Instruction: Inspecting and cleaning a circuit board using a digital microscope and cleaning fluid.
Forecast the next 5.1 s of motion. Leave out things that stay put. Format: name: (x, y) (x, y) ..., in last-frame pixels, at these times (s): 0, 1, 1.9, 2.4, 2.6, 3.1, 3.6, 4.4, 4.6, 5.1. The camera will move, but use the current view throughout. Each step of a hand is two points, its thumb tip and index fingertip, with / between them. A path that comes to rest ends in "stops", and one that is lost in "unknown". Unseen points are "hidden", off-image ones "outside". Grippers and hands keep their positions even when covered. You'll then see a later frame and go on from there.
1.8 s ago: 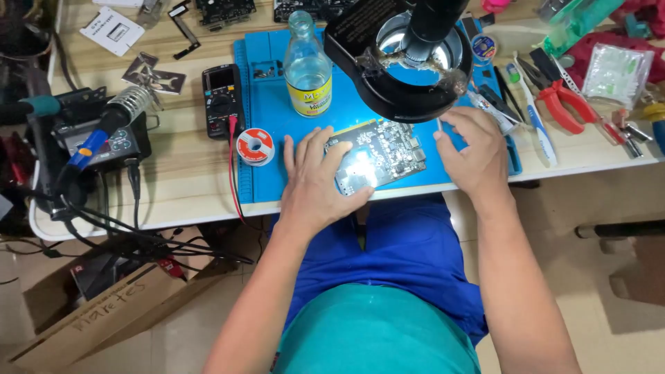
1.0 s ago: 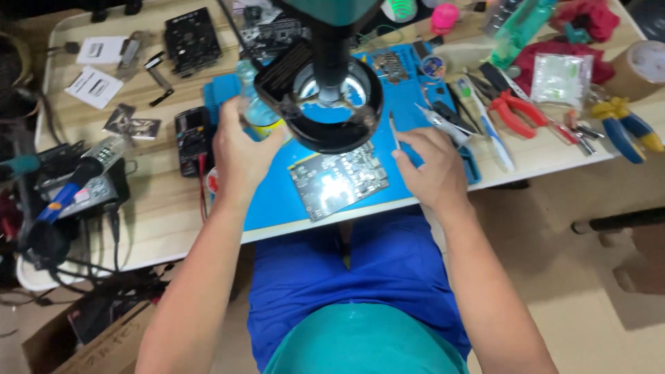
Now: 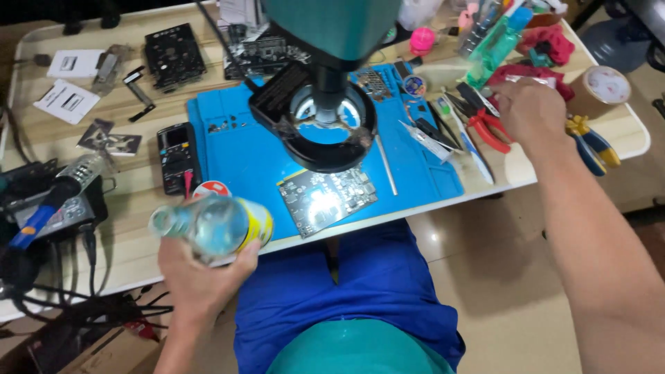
glass bottle with yellow label: (216, 225) (252, 151) (253, 145) (253, 148) (253, 148) (252, 148) (246, 149) (320, 144) (379, 101) (440, 50)
small silver bottle cap: hidden (510, 75) (240, 112) (221, 118) (218, 120) (223, 117) (236, 113) (375, 61) (416, 46) outside
left hand: (254, 238)/(213, 203) (282, 165)/(231, 129) (283, 163)/(231, 124) (282, 163)/(229, 126) (283, 164)/(231, 126) (281, 164)/(230, 126) (281, 160)/(230, 123) (257, 164)/(230, 129) (258, 164)/(233, 129) (258, 166)/(251, 138)
right hand: (506, 89)/(491, 86) (527, 70)/(520, 74) (240, 96)/(243, 102) (219, 102)/(218, 109) (213, 101)/(217, 109) (215, 95)/(216, 91) (233, 113)/(225, 100) (338, 88)/(336, 72) (392, 52)/(390, 45) (465, 3)/outside

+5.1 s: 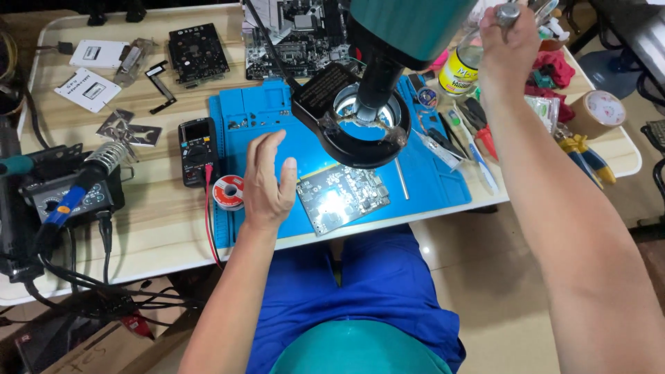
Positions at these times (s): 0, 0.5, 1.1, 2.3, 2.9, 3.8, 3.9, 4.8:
glass bottle with yellow label: (467, 62) (459, 77) (468, 63) stops
left hand: (288, 160)/(281, 133) (292, 161)/(287, 135) (297, 163)/(292, 138) (340, 229)/(318, 177) (340, 242)/(316, 177) (340, 242)/(320, 195) stops
right hand: (488, 22)/(489, 14) (480, 13)/(486, 8) (471, 41)/(521, 17) (398, 178)/(395, 171) (390, 185)/(387, 177) stops

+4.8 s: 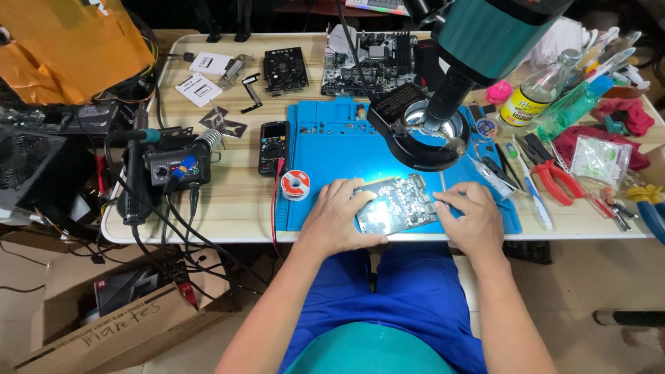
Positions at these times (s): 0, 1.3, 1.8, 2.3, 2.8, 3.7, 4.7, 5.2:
blue and white toothbrush: (531, 185) (532, 176) (541, 174) (538, 191) stops
green and white toothbrush: hidden hidden hidden hidden (616, 63) (459, 315) (410, 208) (406, 206)
right hand: (437, 204)/(436, 196) (544, 203)/(551, 197) (558, 204)/(560, 196) (661, 76)/(646, 78) (621, 48)/(633, 70) (460, 308)/(450, 304) (428, 225)/(407, 216) (426, 221)/(406, 215)

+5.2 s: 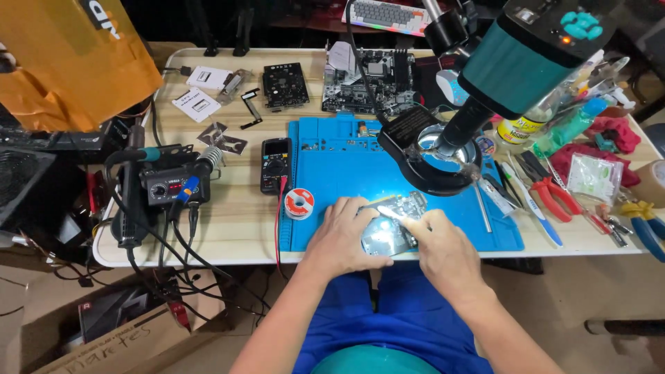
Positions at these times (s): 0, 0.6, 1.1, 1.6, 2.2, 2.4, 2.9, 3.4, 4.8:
green and white toothbrush: (405, 219) (415, 214) (395, 217) (412, 217) (395, 219) (416, 212) (450, 203) (447, 203) (443, 208)
right hand: (426, 234)/(405, 228) (438, 226)/(423, 230) (411, 238)/(393, 226) (419, 231)/(404, 226) (408, 238)/(394, 226) (427, 224)/(425, 223) (458, 210)/(443, 199) (457, 212)/(443, 201) (450, 213)/(443, 200)

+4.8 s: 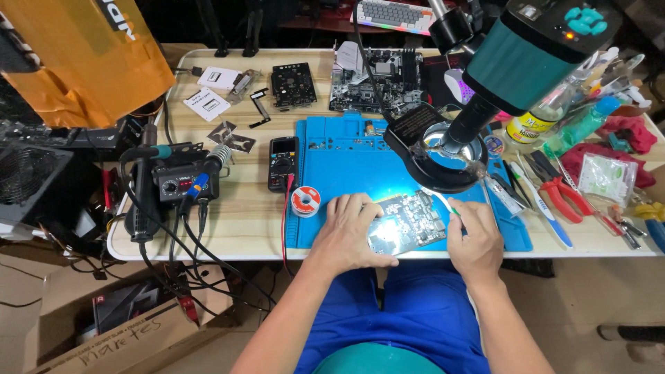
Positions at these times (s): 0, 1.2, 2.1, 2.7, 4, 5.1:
green and white toothbrush: (450, 208) (417, 222) (414, 217) (414, 216) (475, 202) (469, 204)
left hand: (398, 265)/(376, 218) (398, 260)/(378, 217) (396, 260)/(378, 217) (397, 263)/(378, 214) (397, 263)/(386, 204) (394, 258)/(391, 215)
right hand: (457, 213)/(449, 199) (428, 239)/(419, 240) (430, 233)/(421, 235) (425, 228)/(427, 229) (479, 207)/(469, 194) (474, 207)/(465, 195)

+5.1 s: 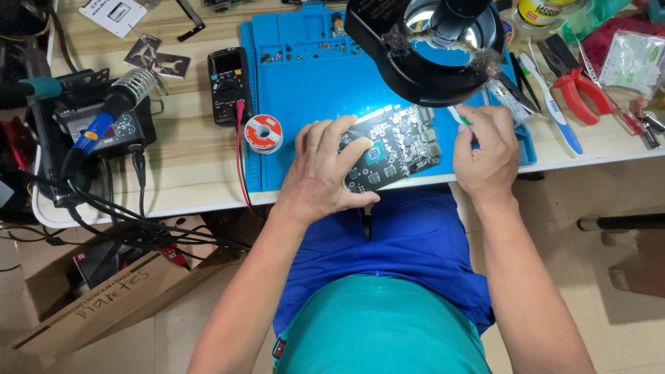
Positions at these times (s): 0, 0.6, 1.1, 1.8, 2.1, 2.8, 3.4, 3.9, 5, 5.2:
green and white toothbrush: (462, 121) (463, 120) (463, 120) (418, 131) (404, 147) (401, 147) (392, 152) (518, 115) (533, 98) (533, 98)
left hand: (375, 193)/(367, 145) (376, 196)/(374, 144) (375, 192)/(368, 143) (375, 192)/(352, 158) (373, 197)/(348, 157) stops
right hand: (468, 123)/(457, 108) (466, 125)/(457, 109) (466, 124)/(458, 109) (440, 148)/(421, 133) (424, 174)/(403, 155) (415, 170)/(393, 153) (410, 175)/(388, 157) (530, 128)/(526, 105) (408, 129)/(417, 114) (409, 135)/(416, 118)

